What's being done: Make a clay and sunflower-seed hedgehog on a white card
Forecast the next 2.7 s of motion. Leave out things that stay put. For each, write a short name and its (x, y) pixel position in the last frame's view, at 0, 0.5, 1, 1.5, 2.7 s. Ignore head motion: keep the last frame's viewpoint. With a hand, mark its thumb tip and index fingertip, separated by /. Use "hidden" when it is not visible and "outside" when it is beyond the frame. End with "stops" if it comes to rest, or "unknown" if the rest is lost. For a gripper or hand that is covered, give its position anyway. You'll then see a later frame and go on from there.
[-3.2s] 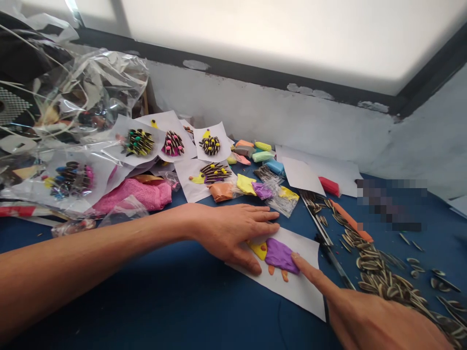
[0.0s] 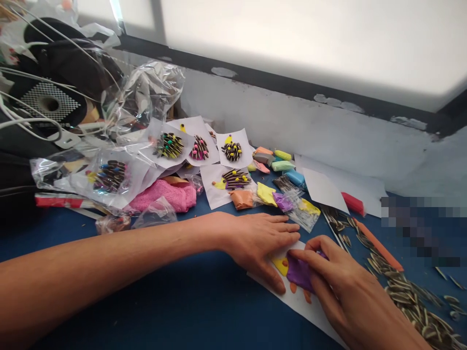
purple clay lump: (320, 255) (320, 253) (327, 256) (326, 258) (353, 274)
left hand: (286, 297)/(301, 243) (282, 295)/(302, 241) (285, 295)/(301, 241) (280, 288)/(301, 246) (289, 299)/(305, 243)
right hand: (311, 263)/(290, 263) (308, 262)/(294, 272) (315, 264)/(293, 263) (313, 266)/(288, 260) (341, 284)/(308, 257)

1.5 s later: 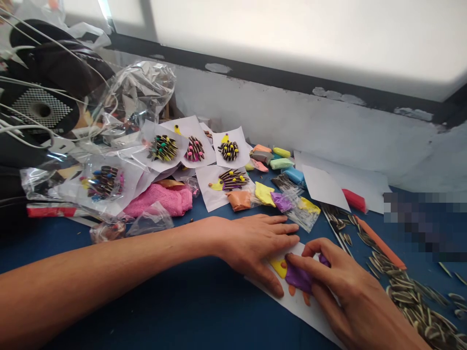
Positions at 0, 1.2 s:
purple clay lump: (324, 261) (353, 276)
left hand: (278, 291)/(299, 247) (286, 303)/(304, 244)
right hand: (311, 269)/(286, 263) (340, 287)/(307, 259)

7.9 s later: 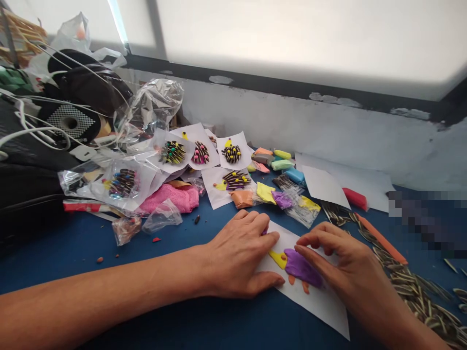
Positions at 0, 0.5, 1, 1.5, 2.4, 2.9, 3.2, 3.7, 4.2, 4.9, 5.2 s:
right hand: (299, 243)/(297, 252) (286, 241)/(288, 254) (290, 245)/(287, 256) (290, 244)/(289, 256) (304, 258)/(285, 255) (310, 258)/(291, 253) (309, 260)/(288, 255) (307, 259)/(289, 256) (308, 258)/(287, 251) (319, 260)/(290, 249) (320, 267)/(288, 253)

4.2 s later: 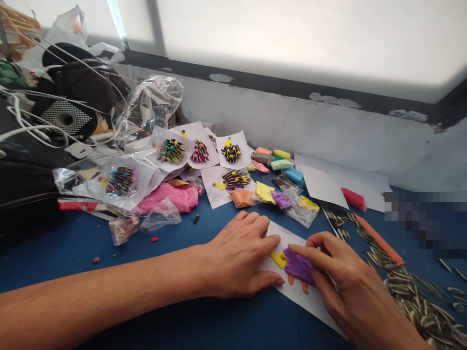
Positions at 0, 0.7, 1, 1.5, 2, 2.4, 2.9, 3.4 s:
right hand: (307, 258)/(286, 251) (318, 260)/(289, 249) (318, 267)/(287, 253) (339, 276)/(306, 258) (350, 292)/(307, 262) (350, 301)/(308, 266) (350, 312)/(304, 274) (349, 314)/(305, 275)

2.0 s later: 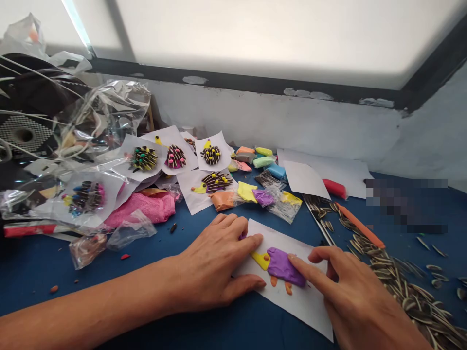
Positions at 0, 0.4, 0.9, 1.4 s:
right hand: (332, 284)/(289, 258) (332, 293)/(289, 263) (331, 306)/(285, 271) (328, 308)/(286, 273)

